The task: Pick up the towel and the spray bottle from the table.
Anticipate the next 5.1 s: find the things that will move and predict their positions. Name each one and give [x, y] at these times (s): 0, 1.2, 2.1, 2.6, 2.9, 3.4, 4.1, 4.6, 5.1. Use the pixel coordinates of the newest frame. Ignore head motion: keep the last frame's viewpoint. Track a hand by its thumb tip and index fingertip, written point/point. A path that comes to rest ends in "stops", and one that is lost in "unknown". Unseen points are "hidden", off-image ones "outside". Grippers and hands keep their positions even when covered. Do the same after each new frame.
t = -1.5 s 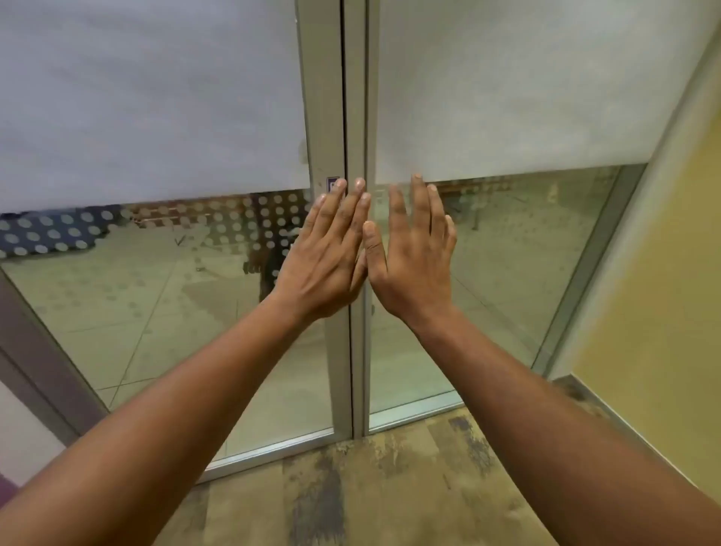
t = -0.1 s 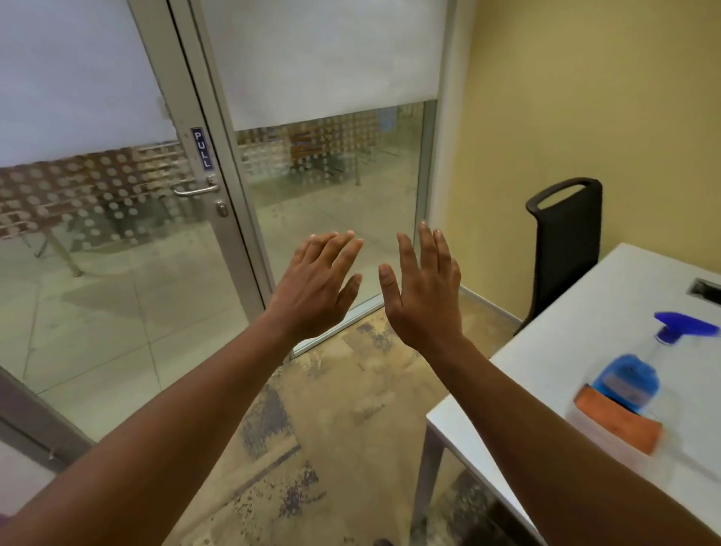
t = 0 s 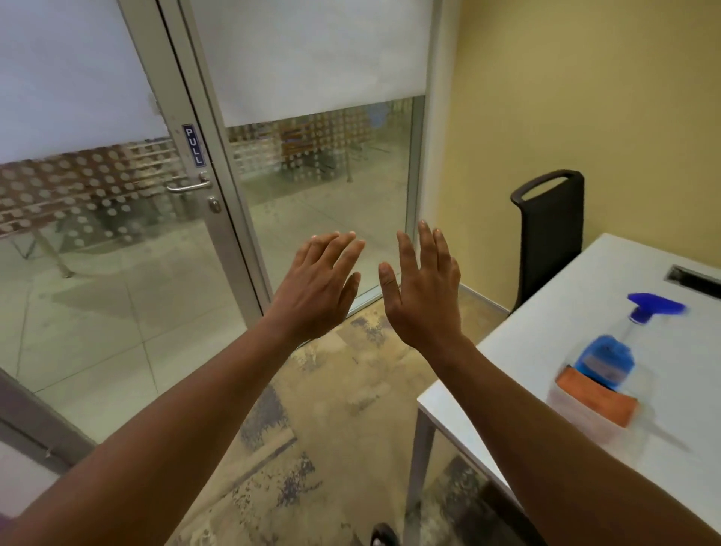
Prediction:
orange towel with black trim: [596, 396] [596, 396] [596, 396] [596, 390] [594, 390] [599, 385] [616, 345] [633, 373] [615, 369]
left hand: [357, 275]/[355, 242] [636, 380]/[622, 353] [607, 361]/[608, 346] [611, 367]/[601, 360] [602, 360]/[593, 357] [593, 353]/[586, 352] [594, 322]/[606, 345] [600, 358]/[612, 355] [593, 337]/[606, 348]
right hand: [386, 264]/[402, 234] [678, 363]/[684, 345] [625, 378]/[629, 375] [607, 392]/[612, 387] [608, 398]/[616, 392] [617, 381]/[624, 385] [628, 370]/[636, 363] [693, 379]/[660, 380] [671, 380]/[647, 370]

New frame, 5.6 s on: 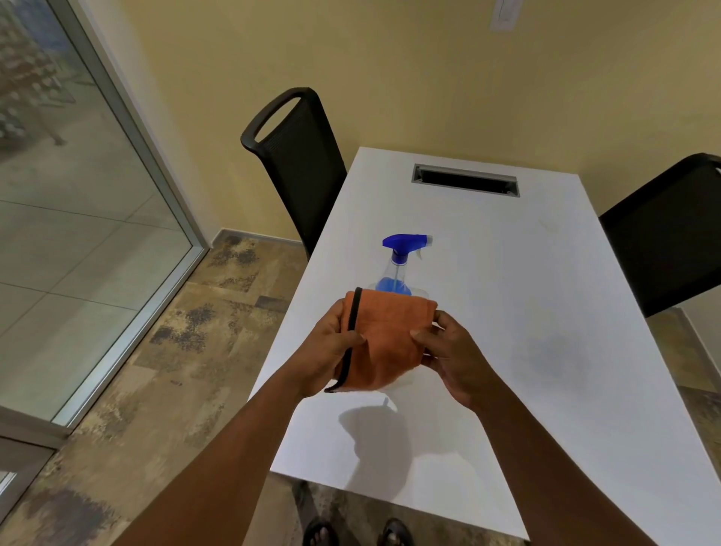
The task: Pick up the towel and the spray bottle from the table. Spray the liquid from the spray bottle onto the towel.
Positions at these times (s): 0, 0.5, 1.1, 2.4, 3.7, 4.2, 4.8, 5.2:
orange towel with black trim: [384, 339] [377, 318] [365, 330] [332, 311] [355, 291] [355, 296] stops
blue spray bottle: [395, 276] [395, 276] [395, 276] [392, 275] [424, 344] [436, 365] [436, 372] [431, 374]
left hand: [365, 331]/[363, 300] [353, 298]/[343, 296] [357, 305]/[357, 299] [316, 293]/[327, 289] [327, 260]/[348, 262] [327, 265]/[348, 268] stops
right hand: [413, 326]/[412, 309] [411, 294]/[415, 285] [395, 266]/[407, 261] [389, 254]/[423, 242] [393, 280]/[404, 300] [397, 303]/[415, 310] [401, 307]/[415, 307] [393, 307]/[408, 307]

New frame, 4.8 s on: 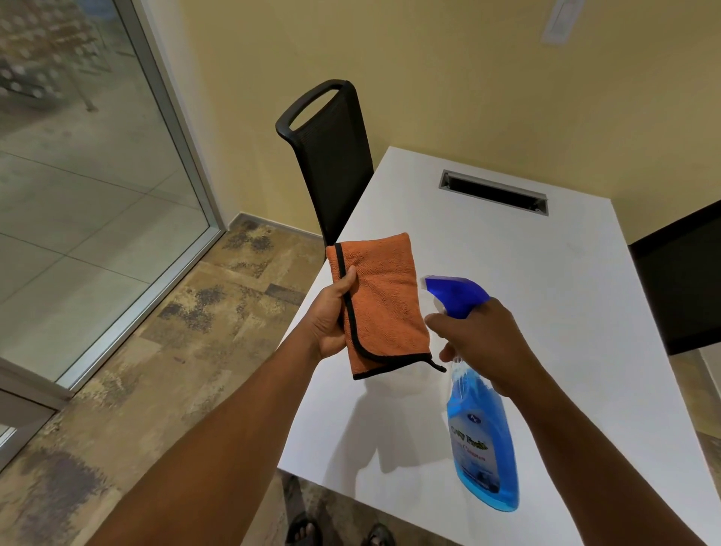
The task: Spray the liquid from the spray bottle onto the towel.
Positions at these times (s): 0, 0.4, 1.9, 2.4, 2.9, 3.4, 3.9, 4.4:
orange towel with black trim: [381, 305] [381, 305] [378, 302] [386, 307] [378, 291] [354, 273] [347, 279] [359, 292]
blue spray bottle: [473, 396] [470, 395] [479, 400] [462, 363] [460, 382] [454, 297] [437, 275] [425, 289]
left hand: [356, 269]/[373, 273] [355, 268]/[372, 273] [353, 269]/[372, 272] [362, 270]/[378, 274] [354, 257]/[371, 261] [330, 244]/[349, 246] [326, 247]/[341, 252] [338, 258]/[354, 265]
right hand: [430, 319]/[444, 320] [422, 318]/[436, 319] [437, 312]/[454, 329] [422, 274]/[439, 290] [423, 292]/[437, 302] [445, 244]/[456, 232] [438, 247]/[437, 234] [419, 258]/[421, 246]

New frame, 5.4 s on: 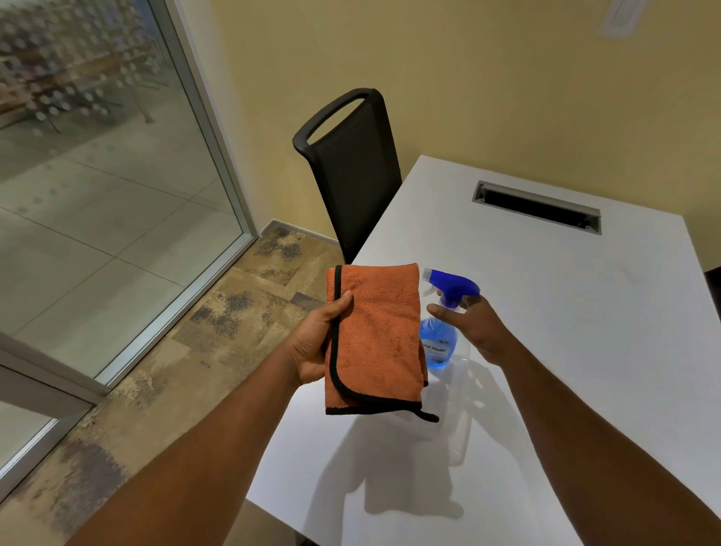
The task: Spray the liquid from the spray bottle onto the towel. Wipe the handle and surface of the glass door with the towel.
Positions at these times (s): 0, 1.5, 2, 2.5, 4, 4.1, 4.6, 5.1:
orange towel with black trim: [375, 337] [172, 435] outside outside outside outside outside outside
left hand: [356, 296]/[376, 303] [117, 376]/[156, 367] outside outside outside outside outside outside
right hand: [431, 310]/[439, 292] [184, 399]/[180, 386] outside outside outside outside outside outside

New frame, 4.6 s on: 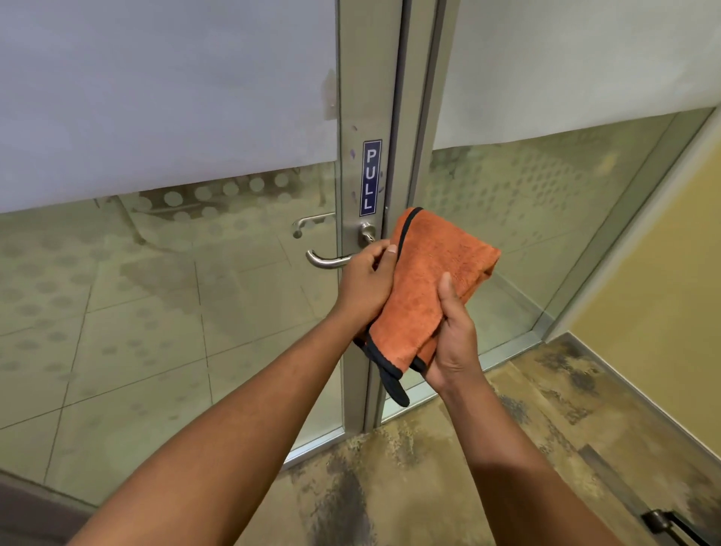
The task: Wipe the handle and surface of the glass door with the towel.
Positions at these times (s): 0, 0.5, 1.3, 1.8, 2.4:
orange towel with black trim: [425, 290] [421, 247] [374, 214] [360, 168] [374, 206]
left hand: [392, 244]/[408, 245] [382, 209]/[381, 198] [320, 151]/[336, 107] [324, 149]/[343, 101] [321, 151]/[339, 106]
right hand: [438, 273]/[410, 273] [432, 222]/[409, 230] [371, 194]/[396, 186] [349, 166]/[376, 122] [373, 184]/[372, 172]

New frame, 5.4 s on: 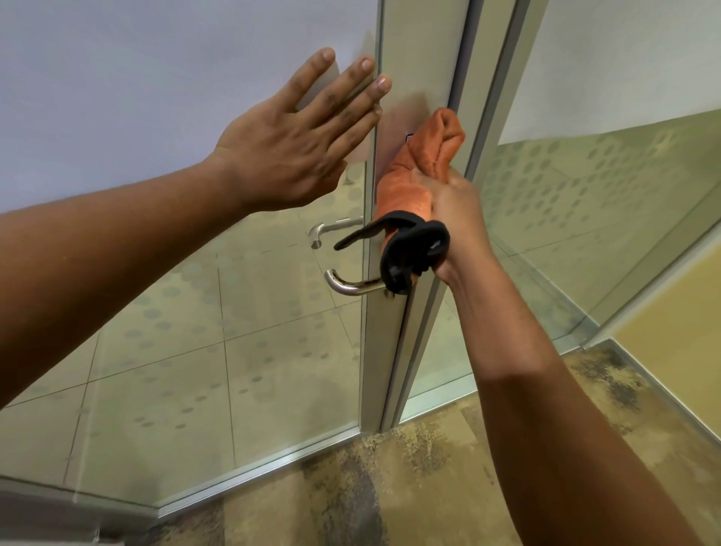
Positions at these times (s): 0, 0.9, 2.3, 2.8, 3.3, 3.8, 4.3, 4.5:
orange towel with black trim: [413, 197] [430, 263] [371, 308] [347, 309] [408, 283] [415, 302] [348, 321] [361, 295]
left hand: [354, 155]/[386, 88] [353, 157]/[384, 89] [355, 162]/[388, 99] [353, 163]/[387, 97] [360, 189]/[398, 124] [357, 195]/[390, 120] stops
right hand: [412, 169]/[403, 155] [418, 254]/[396, 228] [362, 271]/[374, 271] [332, 272]/[351, 283] [406, 241]/[417, 255] [418, 274]/[420, 281] [342, 296]/[338, 289] [339, 273]/[335, 256]

